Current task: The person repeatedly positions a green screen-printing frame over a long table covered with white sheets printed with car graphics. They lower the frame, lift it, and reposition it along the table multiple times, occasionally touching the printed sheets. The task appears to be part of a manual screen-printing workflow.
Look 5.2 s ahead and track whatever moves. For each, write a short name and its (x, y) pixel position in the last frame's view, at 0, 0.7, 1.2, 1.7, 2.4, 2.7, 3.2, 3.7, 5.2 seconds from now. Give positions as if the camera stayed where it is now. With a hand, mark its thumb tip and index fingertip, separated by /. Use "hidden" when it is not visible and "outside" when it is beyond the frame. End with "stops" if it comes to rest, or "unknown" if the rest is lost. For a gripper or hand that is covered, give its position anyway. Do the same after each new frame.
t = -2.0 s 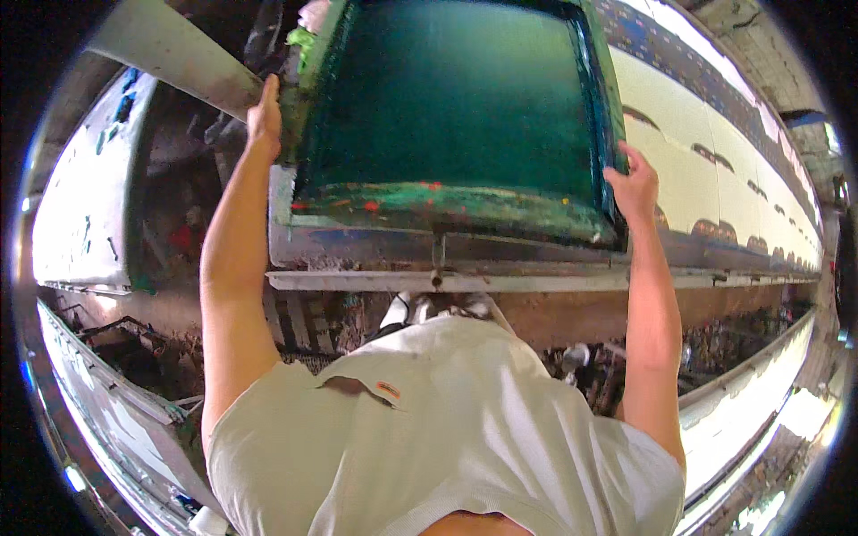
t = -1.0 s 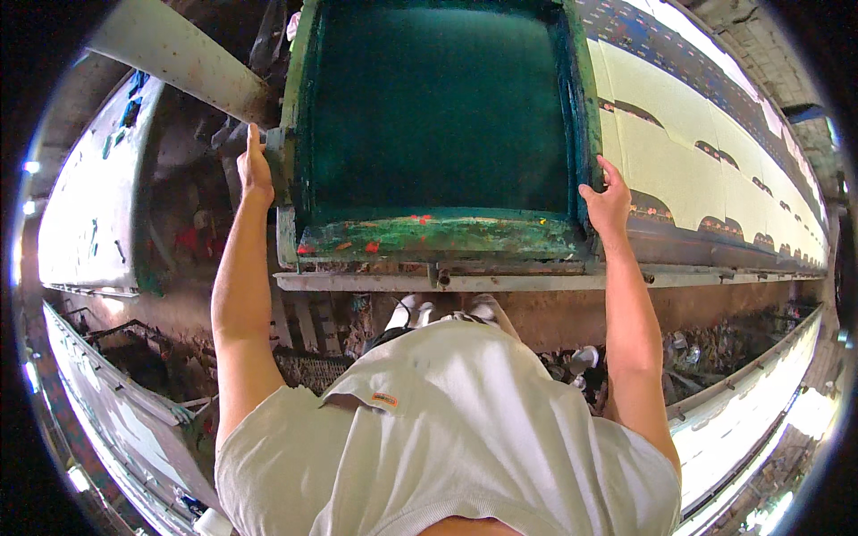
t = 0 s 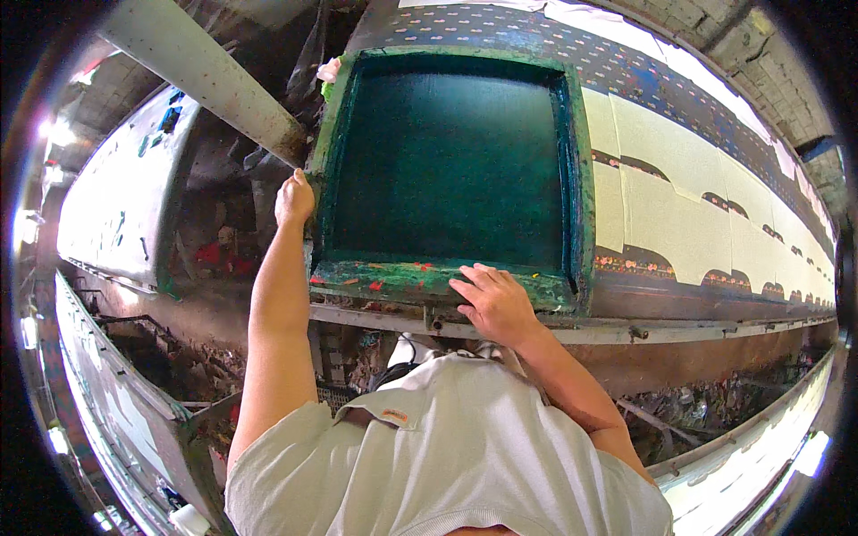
paint-stained wooden squeegee: (440, 280) (430, 264) (442, 264) (452, 134) (446, 63) (453, 67) (457, 105) (442, 227) (442, 287)
left hand: (297, 167)/(300, 180) (310, 167)/(315, 176) (309, 171)/(315, 182) (303, 180)/(307, 191) (299, 185)/(304, 196) (300, 185)/(303, 195) (303, 178)/(305, 190) (306, 168)/(311, 178) (283, 181)/(288, 196)
right hand: (463, 309)/(456, 281) (467, 271)/(450, 257) (465, 271)/(447, 250) (472, 138)/(452, 125) (467, 68)/(451, 57) (475, 70)/(459, 61) (470, 108)/(463, 102) (459, 236)/(447, 223) (569, 245)/(591, 212)

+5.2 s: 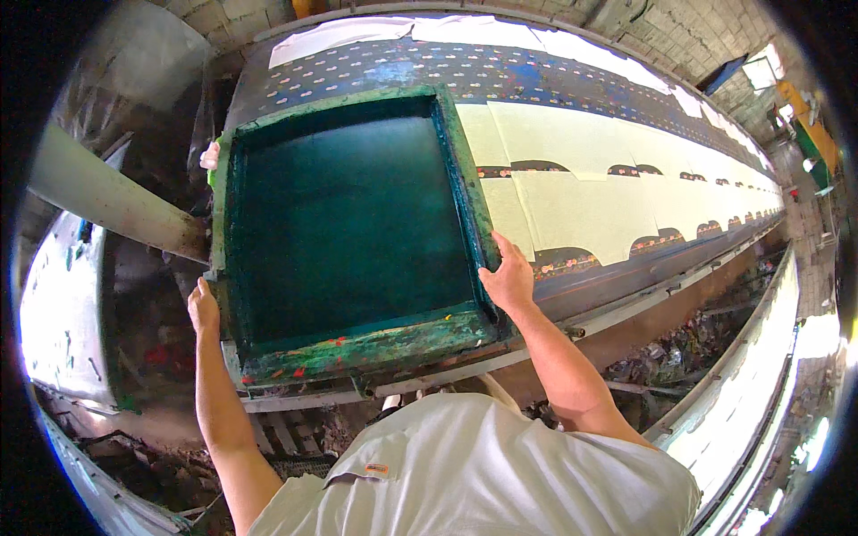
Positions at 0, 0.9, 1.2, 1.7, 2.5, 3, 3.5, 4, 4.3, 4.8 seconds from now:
green screen-printing frame: (351, 225) (464, 191) (574, 182) (624, 190) (641, 191) (640, 196) (623, 196) (635, 199) (634, 197) (625, 196)
paint-stained wooden squeegee: (369, 346) (471, 306) (577, 282) (632, 275) (652, 274) (650, 272) (654, 264) (651, 268) (646, 251) (617, 164)
left hand: (200, 275)/(209, 287) (218, 217)/(251, 228) (361, 176)/(386, 201) (511, 188)/(508, 208) (556, 199)/(549, 213) (556, 199)/(549, 215) (562, 202)/(534, 220) (574, 199)/(548, 214) (575, 201)/(549, 215) (566, 209)/(545, 223)
right hand: (482, 271)/(496, 232) (590, 226)/(594, 201) (648, 218)/(650, 198) (673, 229)/(676, 210) (681, 230)/(685, 212) (682, 234)/(686, 216) (671, 267)/(665, 255) (665, 268)/(656, 259) (660, 253)/(651, 242) (626, 167)/(617, 158)

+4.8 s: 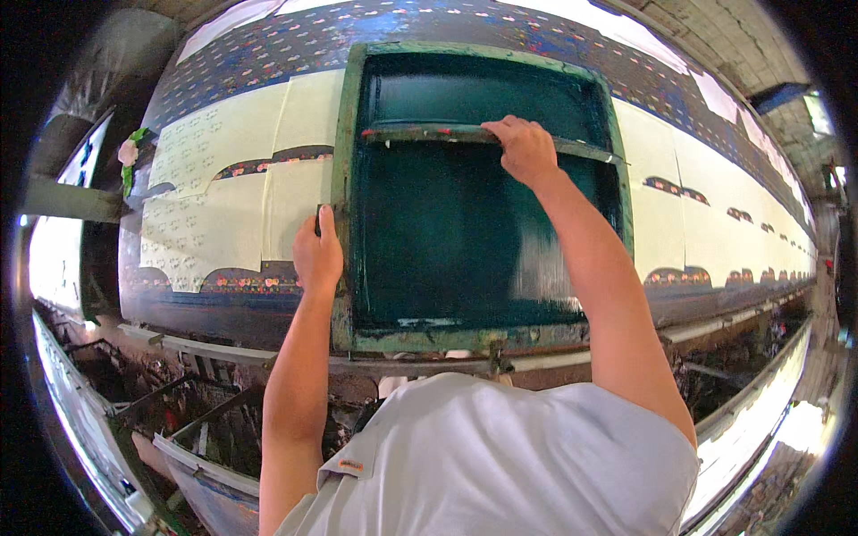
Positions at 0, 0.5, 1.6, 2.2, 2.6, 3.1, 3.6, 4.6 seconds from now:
green screen-printing frame: (485, 188) (481, 182) (480, 195) (494, 190) (474, 180) (494, 195) (498, 192) (702, 218)
paint-stained wooden squeegee: (488, 137) (478, 66) (488, 186) (492, 307) (515, 325) (485, 313) (492, 316) (691, 295)
left hand: (326, 207)/(322, 220) (320, 218)/(319, 235) (319, 201)/(318, 220) (321, 197)/(319, 199) (296, 201)/(293, 208) (288, 205)/(281, 217) (284, 200)/(284, 225) (616, 184)/(609, 204)
right hand: (506, 143)/(488, 128) (497, 76)/(478, 62) (510, 191)/(492, 177) (497, 319)/(494, 298) (535, 331)/(541, 311) (597, 269)/(620, 241) (613, 264)/(625, 236) (730, 260)/(738, 240)

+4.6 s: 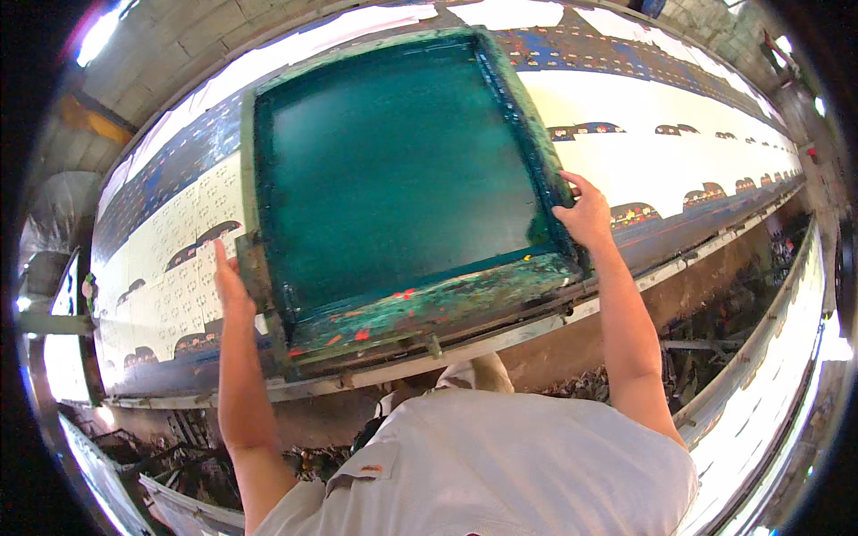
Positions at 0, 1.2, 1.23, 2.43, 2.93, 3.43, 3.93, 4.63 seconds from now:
green screen-printing frame: (399, 188) (503, 178) (503, 178) (501, 175) (495, 175) (488, 172) (487, 174) (495, 177)
paint-stained wooden squeegee: (432, 301) (539, 288) (539, 287) (535, 275) (508, 185) (464, 92) (453, 77) (484, 135)
left hand: (218, 241)/(254, 249) (334, 223)/(360, 232) (334, 224)/(360, 232) (369, 207)/(370, 224) (361, 217)/(366, 234) (348, 233)/(356, 252) (349, 239)/(355, 259) (354, 223)/(358, 244)
right hand: (557, 209)/(562, 173) (623, 216)/(628, 185) (624, 217)/(628, 186) (564, 275)/(540, 262) (527, 188)/(507, 175) (481, 96)/(464, 88) (475, 78)/(456, 70) (506, 135)/(484, 130)

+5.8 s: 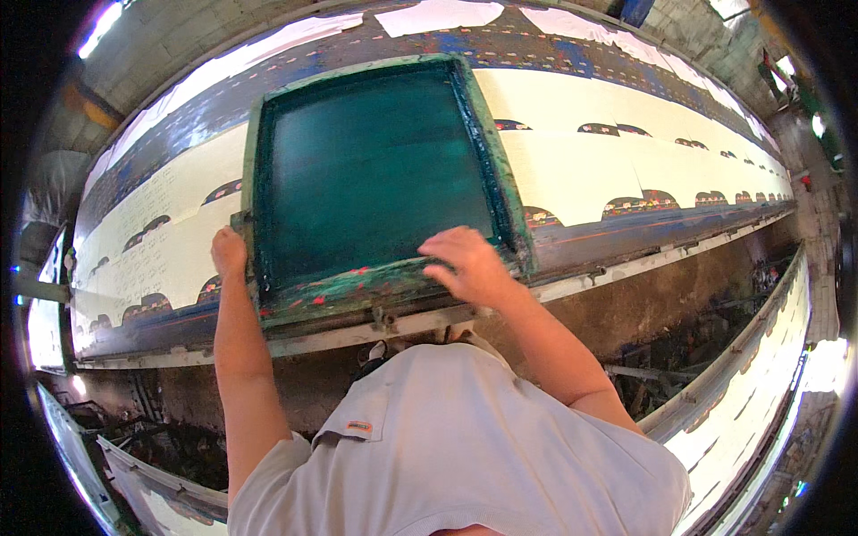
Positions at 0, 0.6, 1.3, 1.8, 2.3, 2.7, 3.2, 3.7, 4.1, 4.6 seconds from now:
green screen-printing frame: (375, 181) (377, 179) (395, 166) (560, 138) (637, 148) (649, 152) (650, 155) (633, 155) (641, 156) (645, 156)
paint-stained wooden squeegee: (389, 279) (390, 291) (403, 275) (573, 228) (655, 226) (667, 227) (667, 228) (672, 225) (663, 214) (666, 219)
left hand: (227, 224)/(229, 232) (222, 226)/(227, 245) (214, 208)/(237, 231) (354, 123)/(381, 156) (533, 137)/(538, 160) (565, 145)/(562, 162) (575, 148)/(572, 164) (567, 154)/(560, 178) (576, 153)/(564, 174) (585, 154)/(568, 168)
right hand: (429, 274)/(427, 252) (499, 217)/(515, 180) (523, 189)/(523, 159) (642, 173)/(642, 152) (687, 188)/(689, 168) (694, 193)/(697, 173) (694, 194)/(696, 175) (690, 235)/(685, 220) (679, 218)/(667, 208) (680, 221)/(669, 208)

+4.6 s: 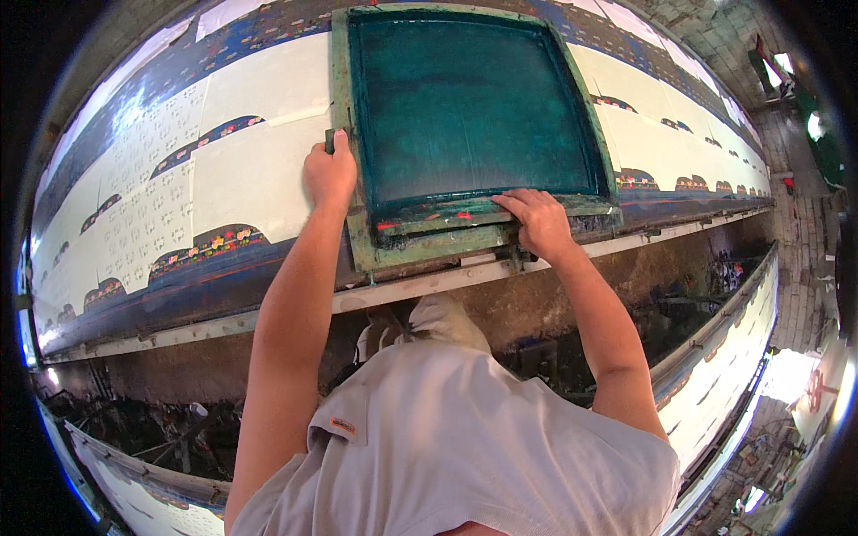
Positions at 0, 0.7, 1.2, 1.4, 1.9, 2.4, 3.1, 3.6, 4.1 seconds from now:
green screen-printing frame: (472, 115) (466, 121) (463, 114) (462, 113) (456, 119) (465, 119) (472, 114) (452, 114) (482, 120)
paint-stained wooden squeegee: (493, 212) (468, 74) (445, 24) (446, 17) (444, 19) (461, 71) (497, 203) (522, 218) (492, 225)
left hand: (340, 132)/(333, 151) (324, 150)/(325, 171) (322, 151)/(323, 177) (321, 153)/(321, 179) (323, 156)/(319, 183) (324, 145)/(317, 169) (317, 137)/(314, 150) (292, 142)/(286, 154) (281, 151)/(272, 166)
right hand: (525, 216)/(499, 196) (481, 82)/(463, 66) (463, 33)/(447, 21) (467, 26)/(448, 15) (462, 23)/(446, 16) (484, 73)/(462, 68) (510, 212)/(497, 195) (535, 241)/(527, 216) (584, 175)/(596, 151)

